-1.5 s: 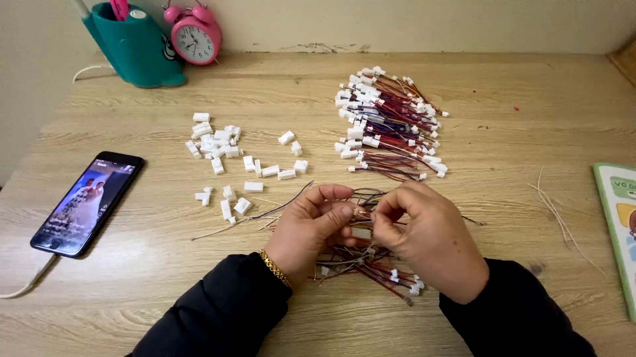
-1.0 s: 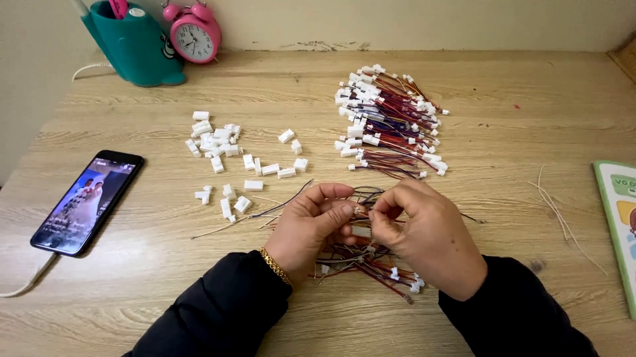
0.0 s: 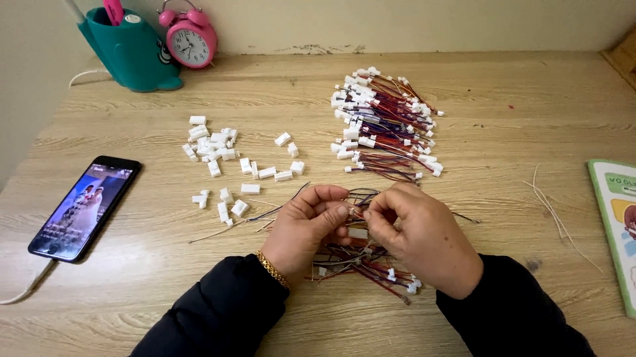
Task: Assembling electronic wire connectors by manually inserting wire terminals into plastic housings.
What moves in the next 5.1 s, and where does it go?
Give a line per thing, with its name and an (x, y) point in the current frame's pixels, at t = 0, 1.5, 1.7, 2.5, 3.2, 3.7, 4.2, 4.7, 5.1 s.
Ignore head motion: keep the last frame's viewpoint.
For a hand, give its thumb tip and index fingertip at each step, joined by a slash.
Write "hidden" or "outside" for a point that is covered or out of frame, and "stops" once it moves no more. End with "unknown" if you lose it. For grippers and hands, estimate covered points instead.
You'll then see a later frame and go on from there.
red wire lead with white connector: (358, 211) (362, 218) (361, 217) (361, 219) (359, 212) (358, 210) (355, 207) (371, 146) hidden
left hand: (345, 209)/(346, 197) (350, 215)/(351, 202) (351, 215)/(350, 202) (349, 215)/(350, 202) (349, 213)/(348, 202) (349, 211)/(348, 200) (345, 205)/(347, 195) (302, 179)/(304, 164) (311, 184)/(314, 164)
right hand: (370, 215)/(377, 224) (367, 219)/(378, 230) (367, 216)/(380, 230) (369, 217)/(379, 229) (363, 215)/(369, 223) (364, 216)/(369, 229) (360, 210)/(360, 221) (372, 150)/(375, 147) (389, 199)/(383, 193)

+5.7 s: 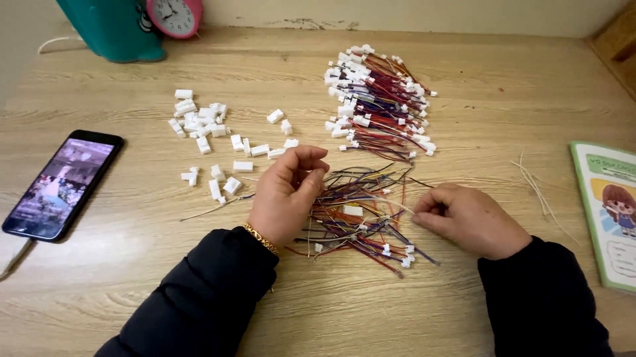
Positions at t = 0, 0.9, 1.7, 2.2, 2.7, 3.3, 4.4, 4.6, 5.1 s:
purple wire pair with white plug: hidden hidden hidden (383, 243) (388, 236) (389, 241) (407, 191) (376, 168) (369, 172)
left hand: (319, 174)/(325, 156) (160, 147)/(92, 130) (230, 145)/(189, 100) (277, 172)/(272, 132) (305, 175)/(301, 137) (325, 187)/(328, 153) (328, 174)/(339, 163) (340, 181)/(348, 169) (339, 185)/(339, 189)
right hand: (415, 220)/(418, 218) (418, 219)/(421, 222) (420, 217)/(421, 221) (409, 263)/(404, 253) (404, 255)/(406, 243) (404, 271)/(407, 257) (449, 177)/(445, 170) (405, 160)/(402, 152) (394, 171)/(392, 167)

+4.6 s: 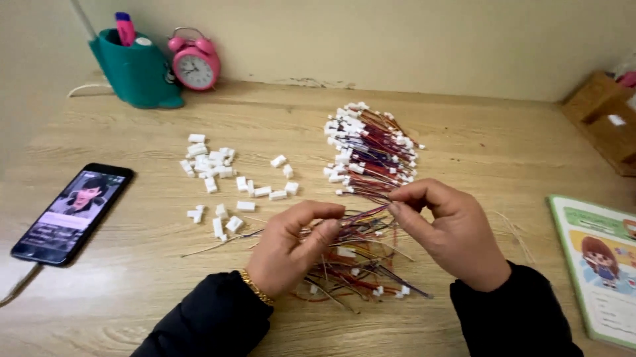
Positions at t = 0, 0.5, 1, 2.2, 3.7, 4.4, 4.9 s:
purple wire pair with white plug: (368, 214) (362, 217) (369, 219) (349, 229) (352, 231) (354, 227) (365, 219)
small white connector housing: hidden hidden hidden hidden hidden (227, 162) (340, 215)
left hand: (335, 225)/(343, 214) (334, 227)/(334, 232) (330, 228)/(326, 237) (333, 226)/(333, 231) (219, 166)/(222, 162) (234, 163)/(232, 158) (341, 222)/(343, 211)
right hand: (393, 208)/(391, 200) (384, 218)/(382, 214) (410, 212)/(409, 212) (353, 234)/(354, 238) (362, 235)/(358, 235) (360, 230)/(358, 231) (370, 223)/(367, 225)

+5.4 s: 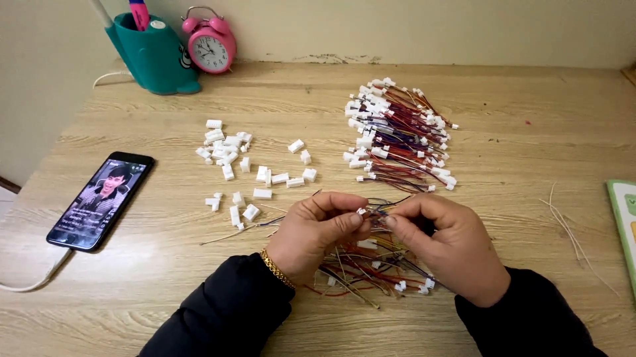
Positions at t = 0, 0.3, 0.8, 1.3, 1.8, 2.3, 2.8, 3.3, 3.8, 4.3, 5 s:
purple wire pair with white plug: (385, 215) (383, 216) (383, 218) (384, 221) (385, 224) (388, 227) (389, 229) (391, 229) (393, 230) stops
small white connector housing: (361, 211) (360, 211) (362, 212) (364, 216) (363, 216) (366, 221) (368, 225) (367, 224) (367, 225) stops
left hand: (359, 220)/(361, 204) (358, 218)/(359, 207) (356, 219)/(358, 206) (357, 222)/(359, 209) (357, 223)/(359, 209) (359, 225)/(364, 216) (362, 228)/(367, 220) stops
right hand: (389, 222)/(389, 225) (389, 223)/(388, 227) (388, 224)/(390, 234) (386, 227)/(389, 236) (387, 232)/(390, 236) (391, 233)/(392, 236) (390, 235)/(392, 237) (393, 234)/(393, 239) (388, 234)/(390, 234) (384, 235)/(386, 236) (382, 235)/(384, 238)

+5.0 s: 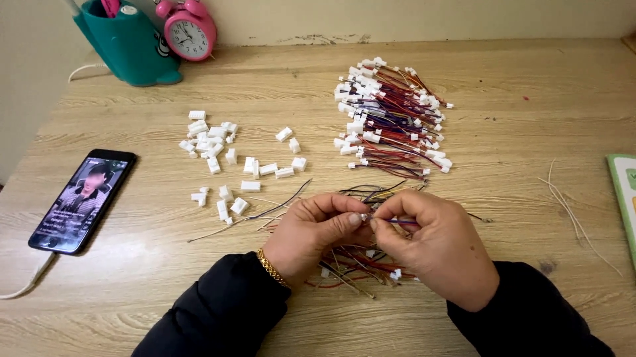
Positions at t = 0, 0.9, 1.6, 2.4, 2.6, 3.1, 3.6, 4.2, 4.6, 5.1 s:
purple wire pair with white plug: (390, 221) (373, 211) (372, 209) (375, 208) (374, 208) (374, 208) (375, 207) (375, 205) (375, 199) (373, 204)
right hand: (375, 225)/(377, 228) (374, 219)/(366, 205) (369, 215)/(370, 218) (373, 209)/(377, 219) (372, 208)/(377, 220) (372, 206)/(379, 225) (373, 205)/(378, 221) (371, 205)/(377, 219) (368, 212)/(371, 209) (364, 215)/(377, 214)

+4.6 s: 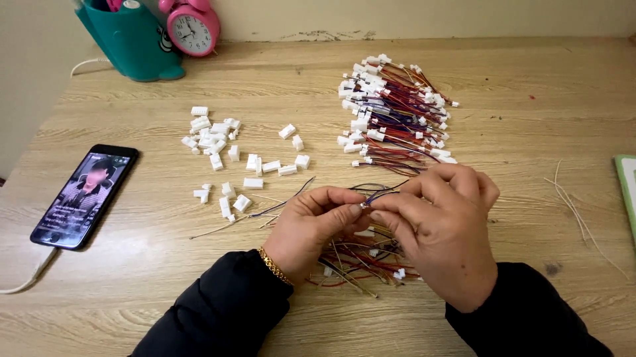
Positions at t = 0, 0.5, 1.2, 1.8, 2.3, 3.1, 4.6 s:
purple wire pair with white plug: (379, 196) (377, 202) (379, 197) (398, 138) hidden hidden hidden
small white connector housing: (364, 205) (365, 210) (360, 205) (381, 131) hidden hidden hidden
thin white wire: hidden hidden hidden (392, 218) (392, 218) (412, 221) hidden
left hand: (357, 208)/(362, 201) (361, 215)/(364, 206) (355, 208)/(358, 202) (316, 177)/(317, 155) (353, 218)/(354, 186) (354, 225)/(358, 207) (342, 215)/(347, 214)
right hand: (372, 209)/(375, 206) (368, 212)/(380, 211) (374, 214)/(388, 185) (400, 142)/(402, 138) (410, 214)/(401, 205) (441, 240)/(447, 233) (395, 254)/(392, 250)

